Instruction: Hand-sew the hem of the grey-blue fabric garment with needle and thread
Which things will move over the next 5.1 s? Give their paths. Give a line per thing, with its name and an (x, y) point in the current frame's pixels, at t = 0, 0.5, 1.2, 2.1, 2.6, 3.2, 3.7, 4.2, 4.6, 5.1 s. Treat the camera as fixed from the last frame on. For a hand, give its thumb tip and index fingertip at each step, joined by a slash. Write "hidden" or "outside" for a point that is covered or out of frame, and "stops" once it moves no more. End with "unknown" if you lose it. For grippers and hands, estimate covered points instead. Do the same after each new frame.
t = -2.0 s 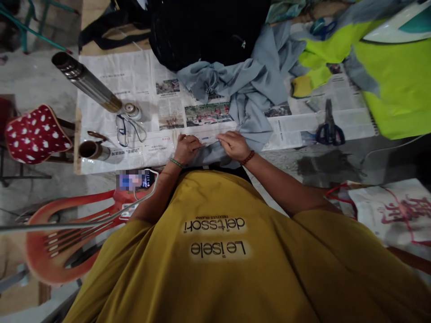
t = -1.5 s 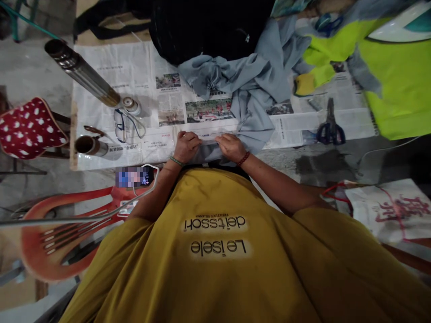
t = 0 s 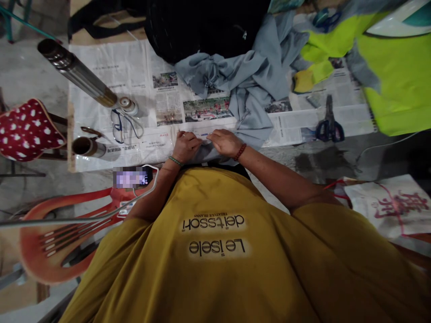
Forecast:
sewing needle with thread: (206, 137) (202, 137) (197, 134) stops
left hand: (201, 142)/(201, 144) (200, 141)/(200, 143) (195, 137)/(196, 139) stops
right hand: (212, 142)/(205, 140) (199, 132)/(199, 134) (199, 133)/(200, 139) (199, 135)/(197, 137) (198, 135)/(198, 137) (196, 134)/(194, 134) (197, 134)/(193, 135) (198, 136)/(196, 132) (197, 133)/(196, 126) (194, 131)/(195, 133)

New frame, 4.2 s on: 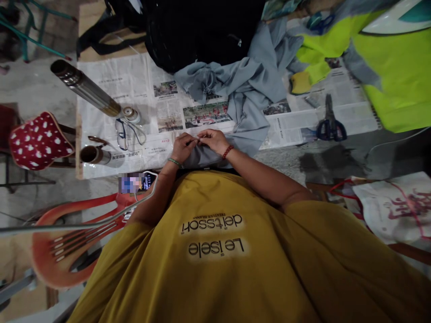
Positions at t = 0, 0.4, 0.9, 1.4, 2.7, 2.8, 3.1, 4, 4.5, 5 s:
sewing needle with thread: (197, 137) (198, 136) (196, 136) (198, 133) (206, 147) (205, 148) (202, 148) (199, 144) (199, 142) (209, 129)
right hand: (198, 140)/(196, 136) (197, 138)/(196, 131) (194, 136)/(195, 138) (201, 110)/(202, 118) (207, 147)/(205, 149) (206, 149)/(203, 152) (203, 149)/(201, 153) (200, 145)/(196, 150) (200, 143)/(196, 147) (206, 131)/(205, 134)

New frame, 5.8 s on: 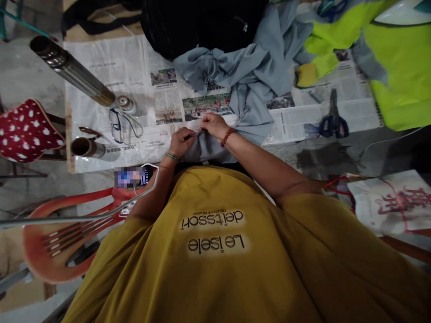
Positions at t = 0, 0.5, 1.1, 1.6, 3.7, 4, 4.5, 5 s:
grey-blue fabric garment: (249, 92) (248, 92) (252, 91) (247, 96) (254, 94) (269, 77) (255, 100) (255, 97)
sewing needle with thread: (201, 127) (203, 117) (209, 99) (245, 75) hidden (230, 91) outside outside
left hand: (197, 135)/(195, 136) (195, 136)/(195, 136) (195, 136)/(194, 136) (195, 136)/(194, 136) (203, 131)/(201, 132) (215, 128)/(212, 128) (202, 124)/(199, 122) (201, 104)/(198, 104)
right hand: (200, 125)/(201, 126) (206, 109)/(206, 111) (212, 94)/(213, 95) (251, 68)/(250, 68) unknown

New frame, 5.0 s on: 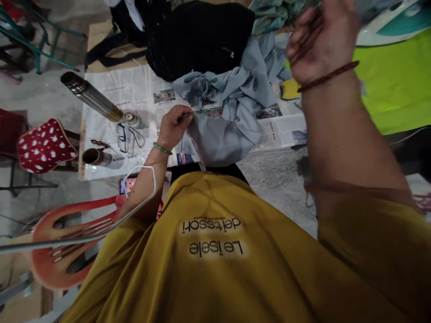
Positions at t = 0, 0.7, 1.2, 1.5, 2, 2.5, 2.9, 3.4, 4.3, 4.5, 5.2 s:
sewing needle with thread: (296, 18) (223, 118) (242, 112) (242, 110) (206, 122) (214, 116) (215, 153) (214, 142) (210, 140) (205, 139) (205, 137)
left hand: (193, 117)/(192, 117) (187, 132)/(187, 132) (195, 145)/(195, 140) (197, 142)/(196, 143) (200, 148)/(201, 144) (199, 140)/(201, 135) (195, 143)/(200, 142) (199, 144)/(203, 144) (200, 146)/(204, 146) (201, 146)/(204, 146) (200, 142)/(201, 142)
right hand: outside/(309, 3) (224, 118)/(221, 118) (241, 111)/(237, 111) (241, 107)/(236, 110) (206, 123)/(205, 126) (214, 117)/(209, 117) (215, 154)/(213, 156) (218, 143)/(212, 143) (213, 144)/(208, 142) (209, 140)/(204, 140) (203, 133)/(205, 137)

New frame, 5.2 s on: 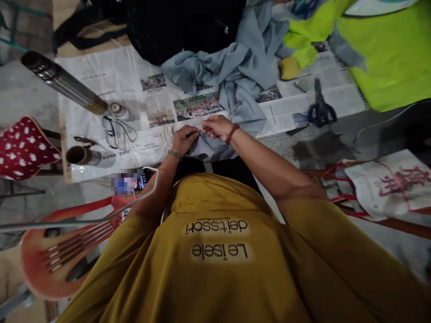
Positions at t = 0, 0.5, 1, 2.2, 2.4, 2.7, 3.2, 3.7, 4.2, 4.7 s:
grey-blue fabric garment: (238, 95) (238, 90) (237, 89) (233, 81) (230, 87) (232, 89) (233, 85) stops
sewing needle with thread: (203, 126) (199, 128) (200, 127) (215, 95) (208, 127) (201, 132) (200, 130) (199, 127) (210, 110) (206, 105)
right hand: (200, 122)/(203, 126) (198, 129)/(202, 130) (199, 126)/(203, 129) (215, 103)/(213, 102) (209, 124)/(207, 125) (202, 134)/(199, 130) (201, 131)/(200, 133) (199, 128)/(198, 130) (207, 104)/(213, 109) (206, 97)/(210, 98)

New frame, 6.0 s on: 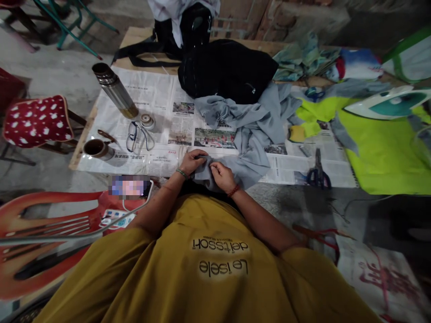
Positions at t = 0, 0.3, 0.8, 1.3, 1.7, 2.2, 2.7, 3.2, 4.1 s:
sewing needle with thread: (211, 165) (210, 165) (208, 165) (206, 167) (206, 166) (205, 165) (204, 164) (201, 161) (201, 158)
left hand: (205, 159)/(207, 156) (204, 159)/(207, 153) (199, 162)/(200, 149) (198, 164)/(198, 161) (198, 163)/(198, 161) (201, 164)/(201, 166) stops
right hand: (211, 167)/(208, 168) (209, 166)/(206, 167) (208, 169)/(204, 168) (206, 171)/(203, 169) (206, 170)/(202, 168) (206, 170)/(203, 168) (206, 165)/(204, 168) (202, 160)/(203, 164) (201, 160)/(202, 158)

